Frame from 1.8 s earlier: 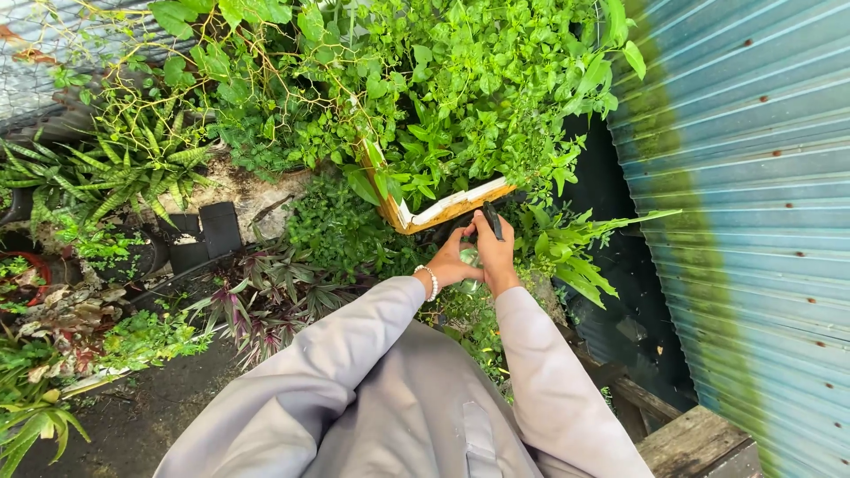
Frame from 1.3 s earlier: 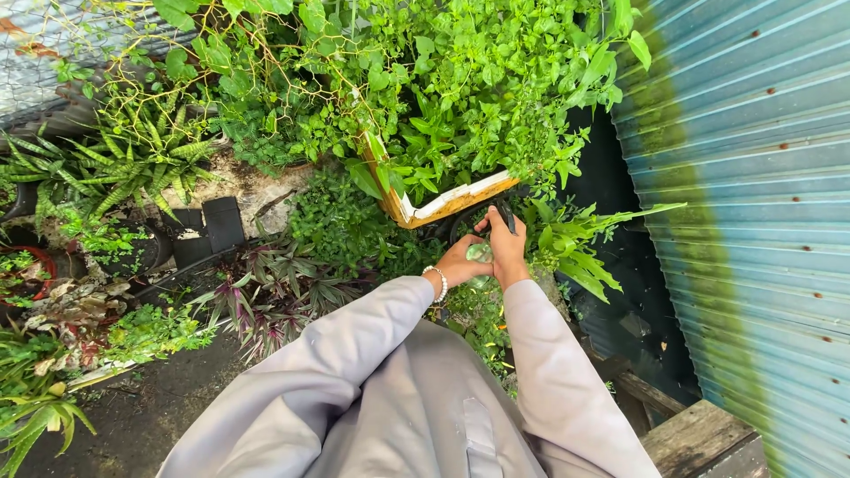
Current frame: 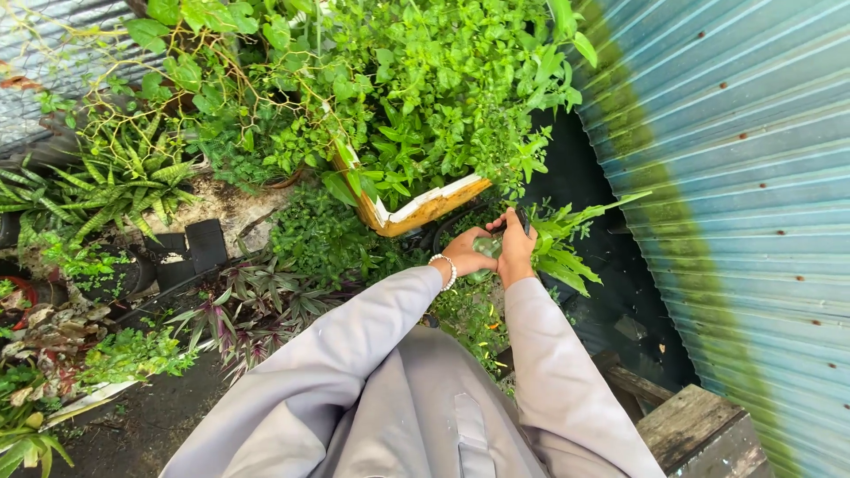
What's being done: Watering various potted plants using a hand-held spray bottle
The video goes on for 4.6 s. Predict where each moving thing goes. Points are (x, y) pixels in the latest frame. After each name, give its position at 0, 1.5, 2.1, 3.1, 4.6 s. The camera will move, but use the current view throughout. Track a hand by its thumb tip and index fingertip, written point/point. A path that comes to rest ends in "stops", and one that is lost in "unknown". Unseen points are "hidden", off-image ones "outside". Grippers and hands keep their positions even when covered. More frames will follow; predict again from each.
green spray bottle with black nozzle: (489, 246) (529, 262) (493, 290) (535, 165) (490, 64)
left hand: (503, 270)/(490, 238) (545, 292)/(531, 258) (515, 318)/(498, 282) (549, 187)/(541, 155) (514, 70)/(492, 44)
right hand: (511, 211)/(500, 220) (550, 225)/(539, 233) (507, 255)/(500, 262) (558, 123)/(547, 135) (487, 7)/(482, 25)

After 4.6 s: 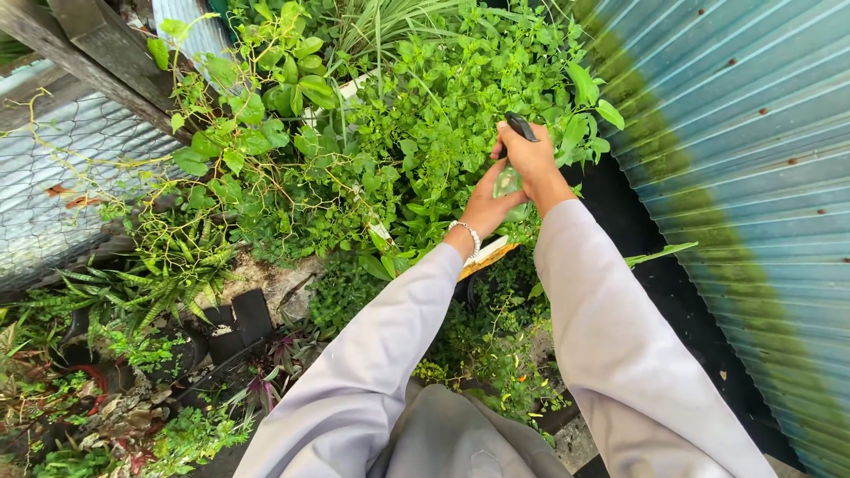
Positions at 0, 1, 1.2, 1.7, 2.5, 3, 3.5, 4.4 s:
green spray bottle with black nozzle: (509, 179) (448, 226) (434, 231) (400, 243) (401, 343) (428, 396) (427, 467) outside
left hand: (535, 192)/(509, 157) (471, 229)/(442, 204) (453, 238)/(427, 207) (425, 241)/(396, 212) (419, 348)/(397, 319) (446, 414)/(431, 372) outside/(429, 434) outside
right hand: (500, 123)/(497, 140) (417, 184)/(421, 201) (403, 191)/(408, 206) (362, 201)/(370, 216) (372, 304)/(376, 318) (419, 355)/(415, 369) (420, 424)/(415, 439) outside

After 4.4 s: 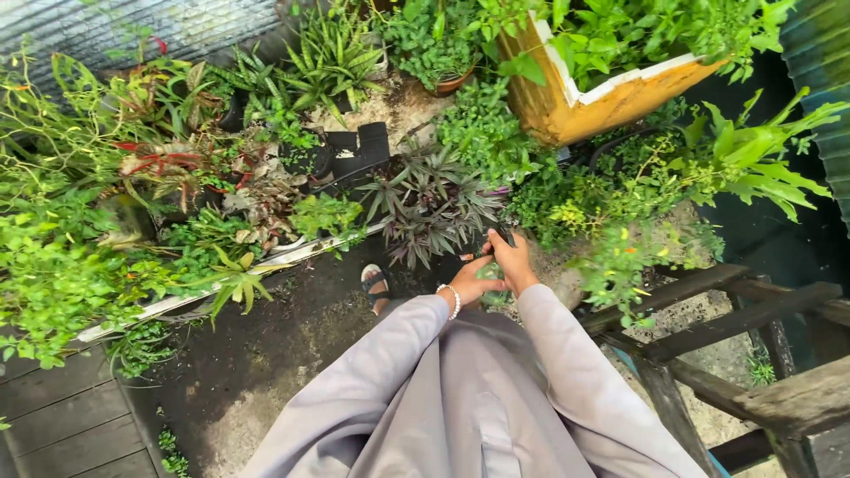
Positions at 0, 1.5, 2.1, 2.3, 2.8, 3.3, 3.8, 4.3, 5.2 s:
green spray bottle with black nozzle: (493, 272) (353, 262) (324, 260) (320, 258) (322, 248) (364, 249) (443, 205) (488, 160) (457, 48)
left hand: (507, 285)/(494, 259) (376, 266)/(365, 245) (338, 259)/(329, 242) (335, 258)/(324, 238) (338, 250)/(328, 230) (381, 264)/(374, 237) (446, 228)/(445, 189) (490, 176)/(481, 143) (467, 68)/(445, 33)
right hand: (489, 232)/(485, 244) (318, 234)/(326, 238) (289, 223)/(303, 231) (288, 224)/(302, 230) (296, 213)/(306, 220) (359, 206)/(356, 217) (467, 166)/(457, 177) (514, 125)/(505, 134) outside/(460, 7)

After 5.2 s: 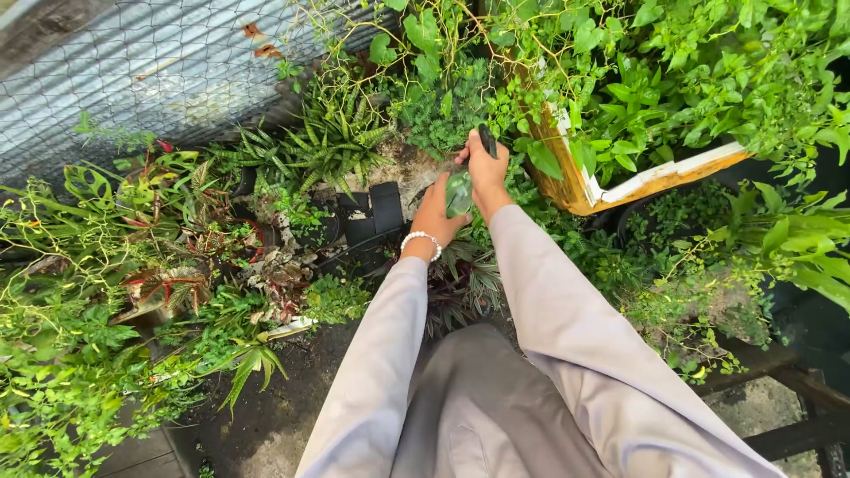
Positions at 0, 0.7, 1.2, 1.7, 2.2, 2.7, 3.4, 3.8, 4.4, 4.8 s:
green spray bottle with black nozzle: (460, 190) (423, 320) (374, 235) (350, 195) (350, 187) (351, 195) (343, 273) (302, 252) (319, 159) (312, 160)
left hand: (470, 215)/(447, 172) (438, 344)/(415, 306) (391, 255)/(365, 224) (361, 215)/(343, 185) (357, 203)/(340, 176) (356, 212)/(342, 184) (349, 282)/(337, 269) (316, 264)/(298, 240) (321, 176)/(302, 146) (321, 177)/(295, 150)
right hand: (471, 131)/(464, 147) (431, 272)/(428, 286) (371, 186)/(367, 201) (352, 146)/(349, 160) (355, 138)/(350, 151) (357, 149)/(353, 163) (329, 240)/(332, 251) (282, 210)/(283, 224) (335, 111)/(330, 122) (307, 104)/(306, 120)

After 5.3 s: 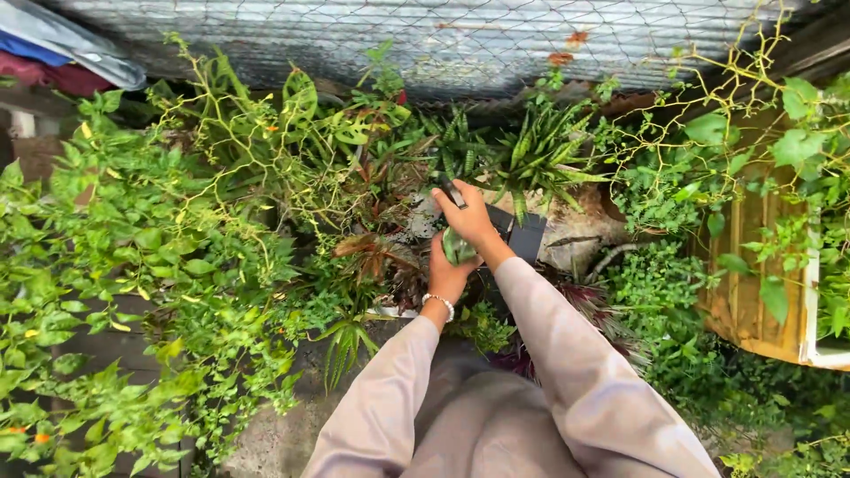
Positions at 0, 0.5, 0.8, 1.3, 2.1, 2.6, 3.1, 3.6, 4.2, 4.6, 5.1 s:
green spray bottle with black nozzle: (457, 243) (398, 210) (383, 187) (348, 155) (406, 303) (466, 392) outside outside outside outside outside
left hand: (483, 260)/(455, 234) (432, 210)/(399, 191) (414, 193)/(382, 176) (380, 156)/(337, 136) (440, 306)/(402, 278) (493, 421)/(467, 377) outside outside outside outside outside
right hand: (431, 191)/(439, 202) (355, 158)/(367, 173) (340, 129)/(348, 151) (275, 92)/(297, 86) (351, 258)/(367, 271) (430, 345)/(436, 353) (411, 448)/(417, 452) outside outside outside outside

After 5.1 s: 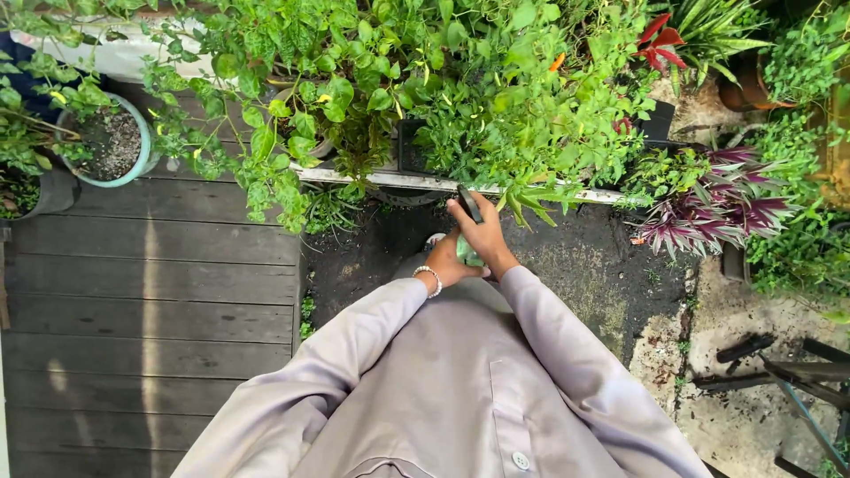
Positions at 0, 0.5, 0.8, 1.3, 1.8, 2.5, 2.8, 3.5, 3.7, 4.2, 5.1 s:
green spray bottle with black nozzle: (467, 247) (437, 242) (423, 223) (408, 210) (408, 209) (412, 202) (415, 201) (440, 163) (447, 156) (458, 158) (487, 234)
left hand: (488, 275)/(472, 235) (463, 261)/(443, 226) (447, 241)/(422, 212) (434, 208)/(407, 180) (435, 212)/(410, 189) (460, 218)/(428, 181) (456, 207)/(419, 171) (466, 182)/(437, 144) (466, 187)/(444, 135) (471, 186)/(458, 136) (493, 266)/(483, 229)
right hand: (449, 203)/(453, 208) (415, 196)/(420, 206) (396, 175)/(406, 179) (370, 165)/(382, 170) (371, 161)/(381, 166) (378, 183)/(386, 179) (378, 165)/(381, 159) (420, 90)/(422, 105) (450, 83)/(446, 99) (455, 82)/(459, 101) (491, 184)/(481, 200)

